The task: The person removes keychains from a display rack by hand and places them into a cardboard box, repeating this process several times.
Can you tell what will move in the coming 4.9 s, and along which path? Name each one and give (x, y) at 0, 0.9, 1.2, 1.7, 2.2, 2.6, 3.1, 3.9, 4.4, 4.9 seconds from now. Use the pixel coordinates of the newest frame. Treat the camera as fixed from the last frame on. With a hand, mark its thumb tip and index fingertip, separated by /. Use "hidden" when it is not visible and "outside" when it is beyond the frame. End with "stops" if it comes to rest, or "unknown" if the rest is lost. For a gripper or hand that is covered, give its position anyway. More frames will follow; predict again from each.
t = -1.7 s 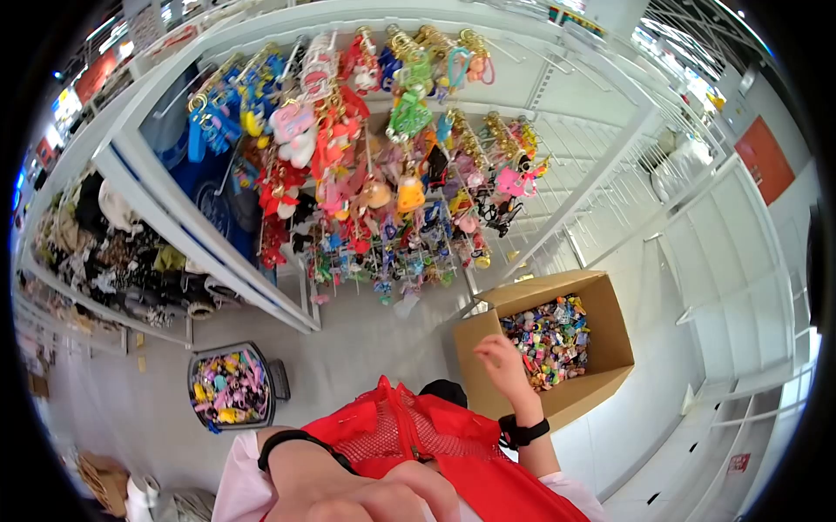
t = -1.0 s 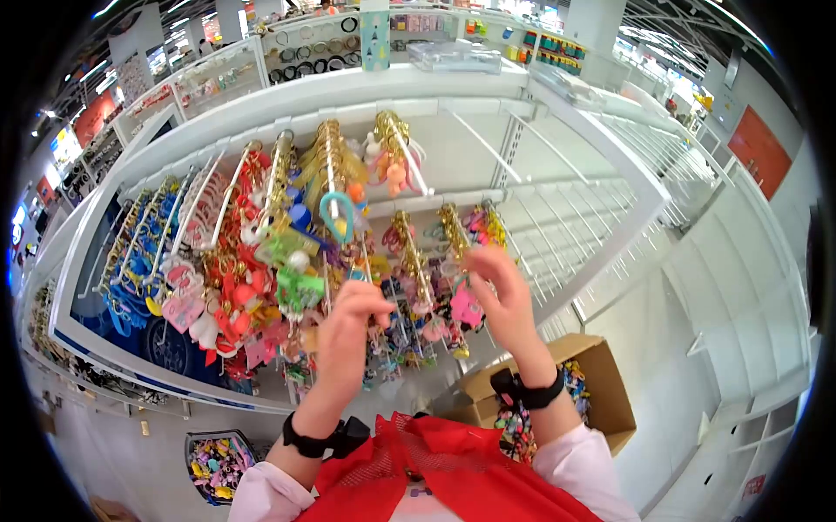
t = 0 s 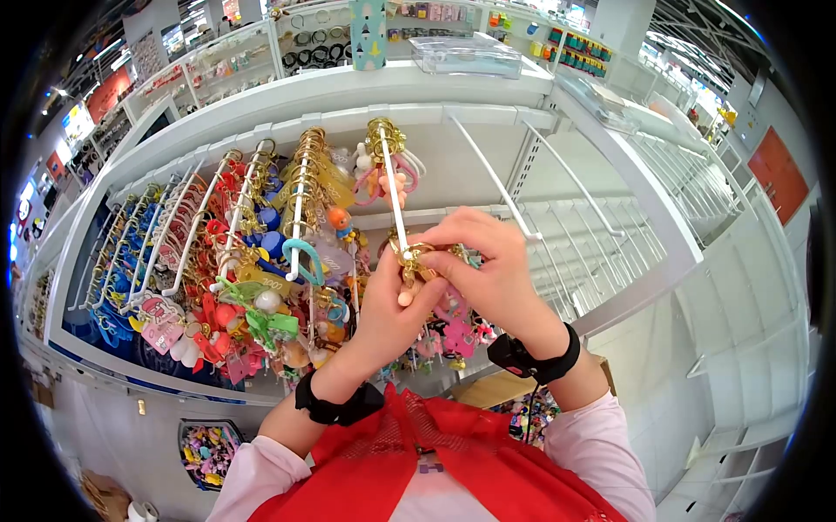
peach bear keychain with pink loop: (410, 274) (368, 366) (374, 356) (371, 363) (296, 391) (334, 407) (426, 475) (493, 496) (527, 467) (554, 468)
peach bear keychain with pink loop: (388, 180) (370, 182) (383, 209) (412, 309) (358, 363) (423, 446) (493, 521) outside (582, 494) (579, 477)
left hand: (436, 277)/(425, 238) (343, 324)/(357, 335) (342, 348)/(356, 310) (362, 371)/(364, 307) (280, 400)/(319, 353) (310, 436)/(348, 395) (420, 496)/(445, 460) (498, 507)/(505, 508) (535, 467)/(541, 464) (555, 473)/(566, 474)
right hand: (430, 255)/(426, 242) (386, 161)/(395, 146) (390, 182)/(389, 179) (427, 240)/(425, 231) (402, 325)/(408, 311) (458, 420)/(448, 416) (514, 504)/(504, 500) outside (565, 495)/(557, 491) (558, 480)/(556, 478)

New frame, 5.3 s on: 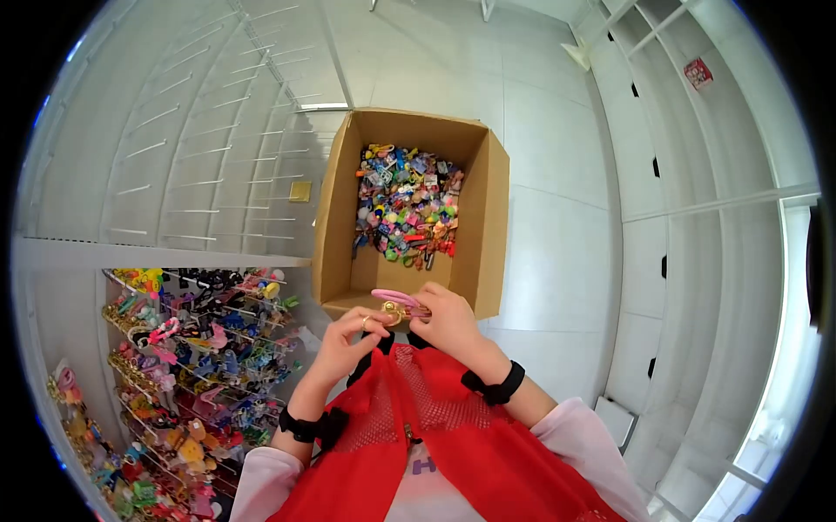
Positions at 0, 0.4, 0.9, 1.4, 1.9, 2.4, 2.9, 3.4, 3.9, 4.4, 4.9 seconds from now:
peach bear keychain with pink loop: (391, 312) (427, 312) (417, 323) (386, 315) (386, 310) (405, 306) (390, 287) (425, 267) (443, 263) hidden hidden
peach bear keychain with pink loop: (406, 304) (452, 305) (430, 310) (448, 289) (443, 304) (412, 277) (394, 282) (425, 256) (444, 257) hidden hidden
left hand: (377, 336)/(386, 334) (402, 301)/(408, 310) (428, 334)/(422, 316) (382, 310)/(382, 309) (364, 302)/(382, 286) (410, 299)/(420, 309) (390, 277)/(396, 274) (334, 259)/(336, 255) (319, 290)/(314, 284) (247, 343)/(231, 327) (162, 483)/(149, 478)
right hand: (414, 315)/(415, 304) (463, 320)/(465, 310) (436, 323)/(431, 309) (439, 298)/(437, 291) (433, 301)/(427, 302) (402, 288)/(408, 253) (393, 285)/(390, 293) (420, 261)/(425, 264) (445, 260)/(451, 255) (417, 267)/(418, 271) (269, 322)/(267, 320)

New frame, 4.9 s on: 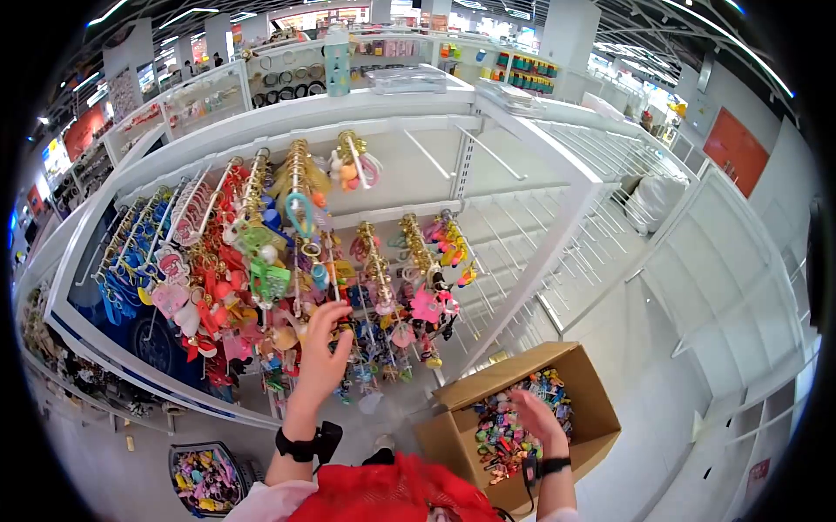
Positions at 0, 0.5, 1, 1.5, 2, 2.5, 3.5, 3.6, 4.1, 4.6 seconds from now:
orange figure keychain with pink loop: (355, 174) (355, 174) (355, 174) (361, 204) (389, 247) (345, 310) (352, 324) (348, 326) (359, 349) (466, 422)
white rabbit keychain with white loop: hidden hidden hidden (340, 161) (340, 161) (340, 161) (366, 212) (374, 220) (418, 353) (470, 434)
left hand: (349, 333)/(348, 313) (311, 295)/(329, 262) (315, 276)/(339, 256) (353, 246)/(352, 216) (388, 233)/(364, 200) (335, 272)/(348, 273) (325, 290)/(342, 293) (319, 292)/(339, 290) (356, 327)/(362, 299) (478, 404)/(488, 394)
right hand: (527, 396)/(515, 392) (351, 176)/(368, 150) (349, 149)/(354, 146) (363, 168)/(362, 166) (376, 208)/(377, 201) (361, 152)/(361, 149) (378, 177)/(380, 172) (385, 185)/(387, 176) (416, 310)/(396, 315) (485, 406)/(473, 407)

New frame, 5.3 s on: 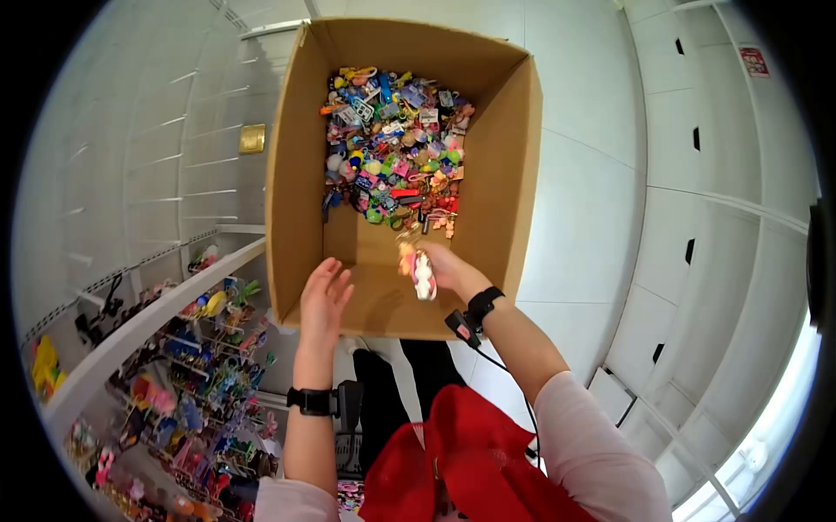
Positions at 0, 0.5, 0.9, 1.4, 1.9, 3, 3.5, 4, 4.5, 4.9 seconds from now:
orange figure keychain with pink loop: (409, 260) (439, 217) (439, 210) (439, 210) hidden hidden hidden hidden hidden hidden
white rabbit keychain with white loop: (423, 274) (442, 231) (434, 221) (430, 213) hidden hidden hidden hidden hidden hidden
left hand: (325, 272)/(331, 260) (304, 278)/(304, 271) (307, 282)/(305, 271) (280, 317)/(280, 302) outside unknown
right hand: (414, 243)/(402, 252) (451, 210)/(456, 207) (446, 221)/(444, 215) (437, 218)/(434, 221) (493, 247)/(475, 262) unknown

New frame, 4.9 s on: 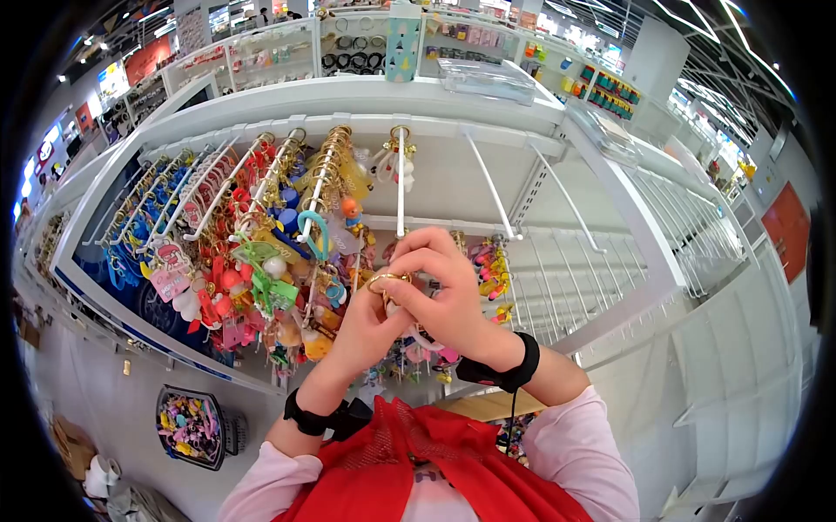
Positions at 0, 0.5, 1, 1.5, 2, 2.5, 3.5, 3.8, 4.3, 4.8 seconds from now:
white and pink charm keychain with white loop: (408, 313) (384, 329) (374, 327) (383, 318) (365, 328) (344, 363) (325, 367) (330, 363) (353, 387) (412, 462)
white bunny keychain with white loop: (400, 170) (400, 170) (383, 180) (401, 294) (349, 307) (339, 376) (297, 392) (295, 391) (351, 392) (445, 482)
white charm keychain with white loop: hidden hidden hidden (391, 165) (391, 165) (391, 165) (395, 267) (399, 293) (368, 390) (429, 484)
left hand: (411, 299)/(407, 280) (374, 292)/(389, 306) (340, 287)/(379, 308) (354, 279)/(389, 283) (348, 297)/(353, 267) (336, 317)/(348, 327) (320, 319)/(345, 316) (323, 309)/(355, 310) (349, 332)/(376, 328) (464, 441)/(469, 439)
right hand: (390, 280)/(395, 269) (409, 141)/(414, 134) (406, 168)/(405, 168) (415, 232)/(419, 225) (370, 299)/(372, 291) (394, 196)/(398, 189) (412, 205)/(414, 201) (413, 233)/(425, 228) (363, 362)/(368, 338) (423, 465)/(442, 440)

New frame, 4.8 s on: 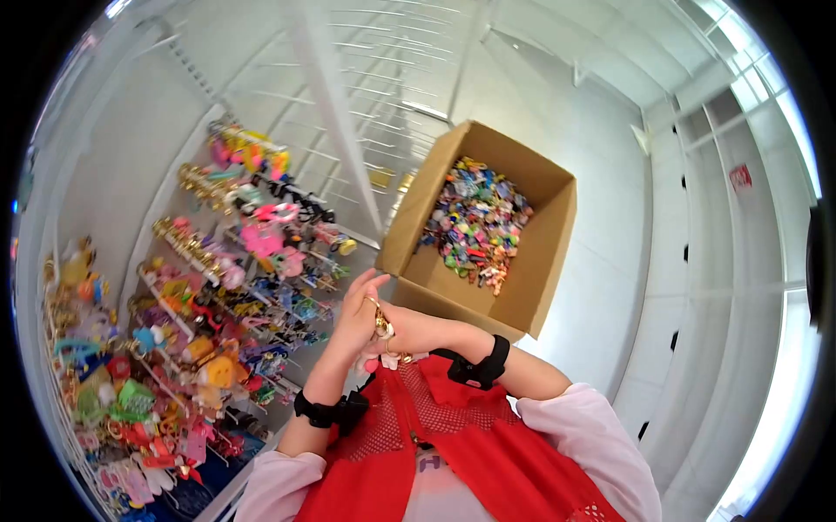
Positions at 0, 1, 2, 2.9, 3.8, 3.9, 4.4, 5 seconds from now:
white and pink charm keychain with white loop: (376, 350) (491, 290) (489, 289) hidden hidden hidden hidden hidden
white bunny keychain with white loop: (388, 351) (493, 288) (493, 287) hidden hidden hidden hidden hidden
white charm keychain with white loop: (402, 355) (492, 293) (486, 293) hidden hidden hidden hidden hidden
blue charm keychain with teal loop: (90, 351) (90, 351) (90, 351) (90, 351) (90, 351) (90, 351) (91, 366) (119, 391)
left hand: (373, 286)/(382, 277) (448, 303)/(440, 287) (448, 302)/(440, 286) (469, 287)/(455, 272) (156, 441)/(123, 415) (130, 427)/(99, 399) (119, 437)/(88, 409) (123, 404)/(119, 389)
right hand: (369, 352)/(356, 310) (494, 282)/(500, 281) (491, 292)/(491, 295) (515, 276)/(517, 271) (226, 323)/(213, 313) (112, 378)/(88, 359) (78, 363)/(74, 351) (91, 385)/(83, 380)

